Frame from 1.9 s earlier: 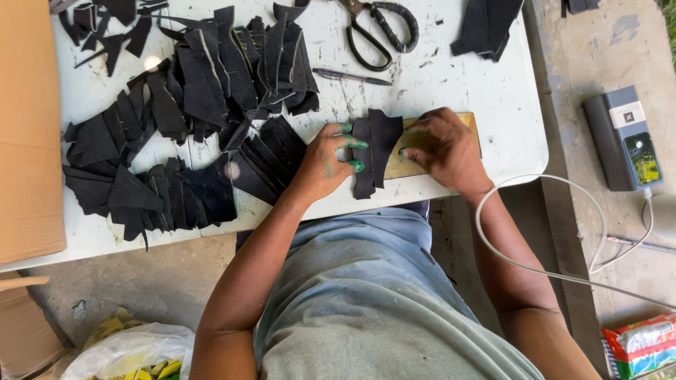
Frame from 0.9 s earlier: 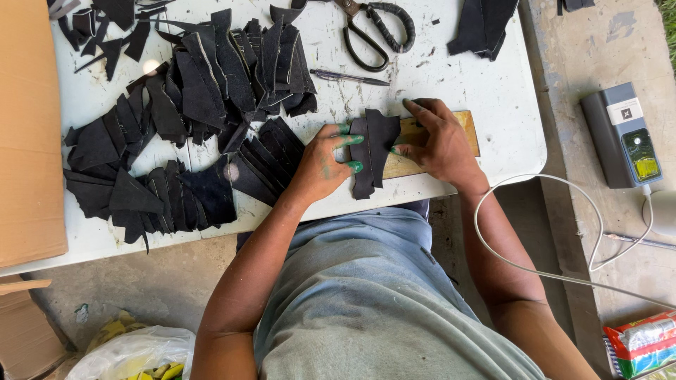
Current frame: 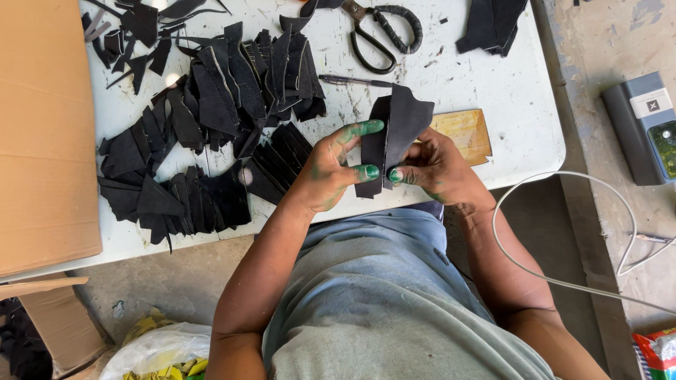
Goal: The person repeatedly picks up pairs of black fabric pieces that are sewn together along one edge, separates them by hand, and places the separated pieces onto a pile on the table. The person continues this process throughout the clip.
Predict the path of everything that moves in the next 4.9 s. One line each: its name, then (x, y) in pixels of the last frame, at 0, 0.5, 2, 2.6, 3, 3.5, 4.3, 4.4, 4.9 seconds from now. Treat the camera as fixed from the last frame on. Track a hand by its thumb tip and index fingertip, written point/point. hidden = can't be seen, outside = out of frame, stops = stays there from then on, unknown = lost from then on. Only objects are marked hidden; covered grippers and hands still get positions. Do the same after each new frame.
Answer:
joined black fabric panel: (393, 135) (391, 131) (387, 130) (379, 131) (375, 126) (373, 153) (362, 150) (363, 150) (369, 168)
left hand: (375, 176)/(379, 127) (371, 177)/(377, 130) (365, 168)/(351, 124) (363, 144)/(362, 130) (359, 146)/(353, 119) (358, 146)/(357, 133) (349, 149)/(345, 115) (350, 150)/(344, 116) (360, 155)/(361, 131)
right hand: (393, 174)/(390, 138) (392, 174)/(390, 141) (380, 174)/(383, 148) (393, 148)/(390, 140) (381, 148)/(392, 152) (382, 152)/(388, 146) (374, 151)/(372, 135) (374, 152)/(372, 136) (388, 142)/(386, 127)

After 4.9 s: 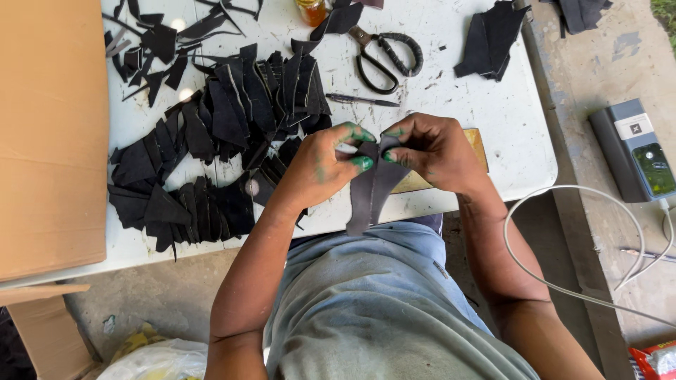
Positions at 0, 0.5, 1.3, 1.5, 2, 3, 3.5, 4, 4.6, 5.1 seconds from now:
joined black fabric panel: (375, 179) (373, 175) (370, 175) (369, 176) (366, 176) (375, 181) (403, 163) (407, 145) stops
left hand: (367, 166)/(369, 143) (371, 153)/(369, 140) (372, 147)/(374, 141) (368, 144)/(372, 140) (368, 144)/(370, 140) (371, 163)/(368, 147) (393, 164)/(375, 125) (393, 173)/(395, 138) (392, 176)/(392, 132) (389, 175)/(391, 130)
right hand: (394, 155)/(392, 140) (391, 151)/(396, 132) (389, 148)/(393, 137) (389, 148)/(393, 137) (385, 148)/(387, 137) (389, 160)/(389, 155) (419, 130)/(421, 128) (417, 143)/(413, 136) (415, 135)/(410, 133) (411, 154)/(407, 149)

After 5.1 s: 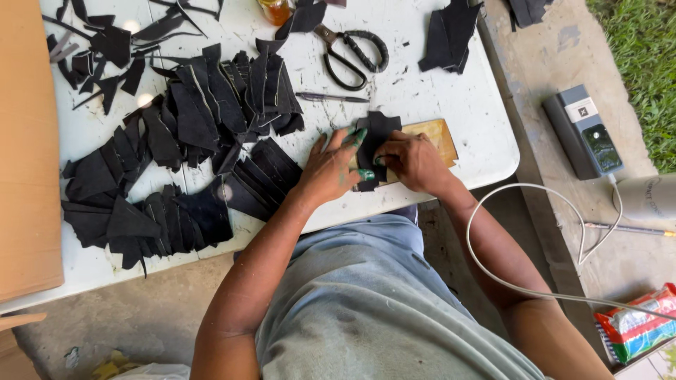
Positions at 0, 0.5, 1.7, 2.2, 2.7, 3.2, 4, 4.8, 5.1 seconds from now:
joined black fabric panel: (375, 148) (375, 144) (375, 146) (374, 145) (387, 148) (469, 24) (456, 27) stops
narrow black fabric strip: hidden hidden hidden hidden hidden hidden hidden (284, 190) (294, 159)
left hand: (360, 174)/(358, 130) (362, 174)/(358, 131) (360, 177)/(360, 130) (364, 176)/(362, 135) (362, 174)/(378, 137) (367, 187)/(370, 152) (298, 202)/(285, 177) (269, 188)/(266, 182) (285, 199)/(261, 174)
right hand: (380, 152)/(375, 147) (385, 158)/(379, 155) (382, 184)/(379, 152) (385, 187)/(389, 171) (403, 158)/(412, 132) (478, 32)/outside (296, 181)/(293, 169) (291, 208)/(276, 177) (312, 159)/(311, 155)

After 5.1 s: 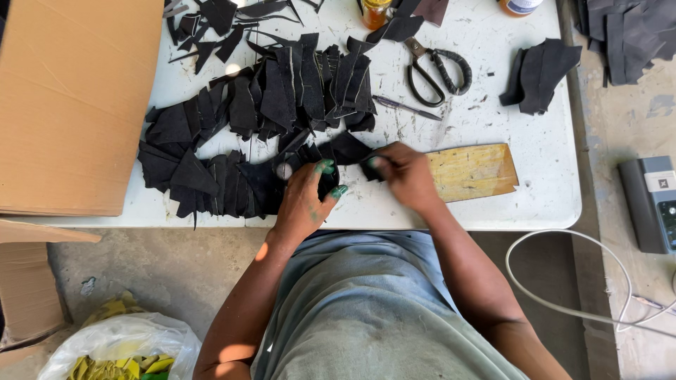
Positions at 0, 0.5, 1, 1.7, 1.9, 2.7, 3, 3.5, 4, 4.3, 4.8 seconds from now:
large triangular black fabric piece: hidden (369, 169) (339, 142) (306, 125) (324, 143) (378, 160) (335, 142) (323, 150) (344, 179) (369, 188) (306, 157)
narrow black fabric strip: (359, 156) (402, 163) (434, 245) (421, 201) (447, 165) (508, 174) (487, 159) (481, 155) (429, 178) (425, 182) (394, 173)
small tapered black fabric piece: hidden hidden hidden (398, 174) (377, 180) stops
left hand: (340, 191)/(325, 162) (361, 182)/(362, 152) (339, 144)/(329, 138) (295, 132)/(294, 129) (314, 143)/(311, 135) (368, 164)/(367, 153) (325, 146)/(319, 131) (314, 156)/(308, 140) (336, 180)/(336, 164) (361, 186)/(365, 168) (296, 158)/(295, 140)
right hand: (375, 161)/(375, 157) (397, 147)/(391, 153) (411, 204)/(418, 197) (399, 179)/(405, 176) (422, 170)/(421, 161) (496, 155)/(468, 131) (481, 150)/(472, 130) (482, 154)/(482, 131) (430, 179)/(427, 135) (406, 181)/(399, 130) (374, 168)/(368, 127)

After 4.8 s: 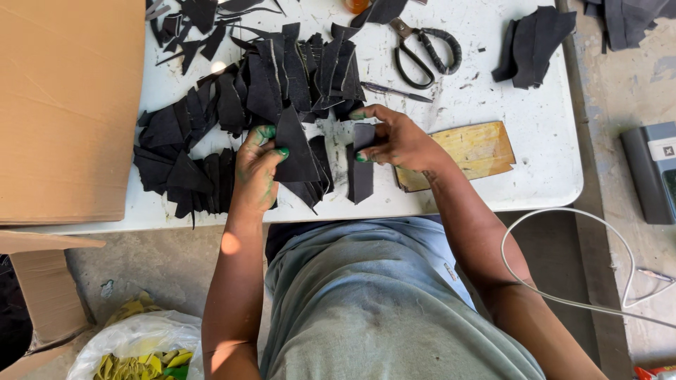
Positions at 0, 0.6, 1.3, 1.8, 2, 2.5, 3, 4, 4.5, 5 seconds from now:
large triangular black fabric piece: (295, 151) (257, 153) (259, 171) (256, 166) (256, 167) (278, 126) (291, 127) (206, 146) hidden hidden
bunch of black fabric pieces: (313, 177) (313, 177) (283, 170) (314, 128) (317, 121) (321, 122) (329, 136) (316, 168) (315, 166) (329, 160)
left hand: (285, 153)/(282, 135) (249, 145)/(242, 136) (248, 164)/(248, 152) (246, 163)/(243, 149) (246, 163)/(243, 150) (303, 142)/(262, 115) (311, 156)/(280, 103) (210, 159)/(196, 144) (312, 189)/(287, 156) (298, 184)/(289, 157)
right hand: (364, 157)/(354, 116) (378, 147)/(364, 122) (313, 196)/(294, 184) (349, 118)/(338, 112) (357, 105)/(346, 97) (367, 111)/(359, 111) (370, 115)/(349, 114) (346, 194)/(334, 157) (345, 185)/(330, 134) (355, 189)/(344, 163)

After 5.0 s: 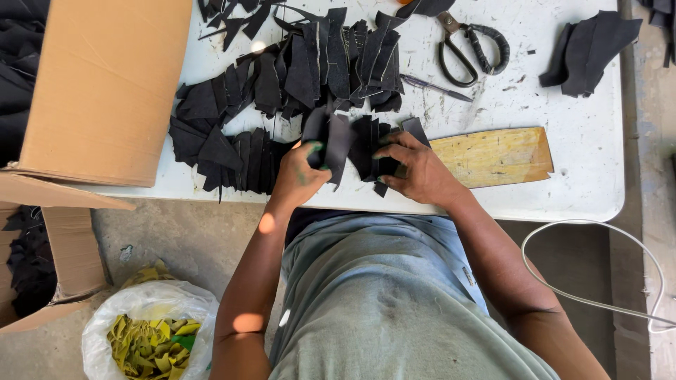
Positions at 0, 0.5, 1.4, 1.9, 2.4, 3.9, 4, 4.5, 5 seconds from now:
bunch of black fabric pieces: (368, 148) (366, 147) (362, 152) (362, 152) (345, 150) (333, 154) stops
black fabric wedge: (330, 146) (333, 139) (327, 132) (312, 131) (359, 142) (431, 175) (431, 176) stops
pointed black fabric piece: hidden hidden hidden (504, 116) (510, 120) (489, 156) (471, 162) (451, 161) (451, 161)
left hand: (327, 170)/(321, 143) (323, 173)/(320, 149) (352, 163)/(331, 123) (356, 175)/(323, 128) (389, 190)/(369, 137) (424, 185)/(427, 156) (421, 185)/(424, 159) (419, 182)/(417, 158) (418, 181)/(416, 157)
right hand: (385, 182)/(378, 154) (403, 168)/(392, 138) (394, 170)/(386, 164) (516, 150)/(532, 137) (512, 151)/(528, 119) (512, 138)/(515, 120) (488, 147)/(488, 135) (462, 146)/(467, 139) (459, 176)/(457, 148)

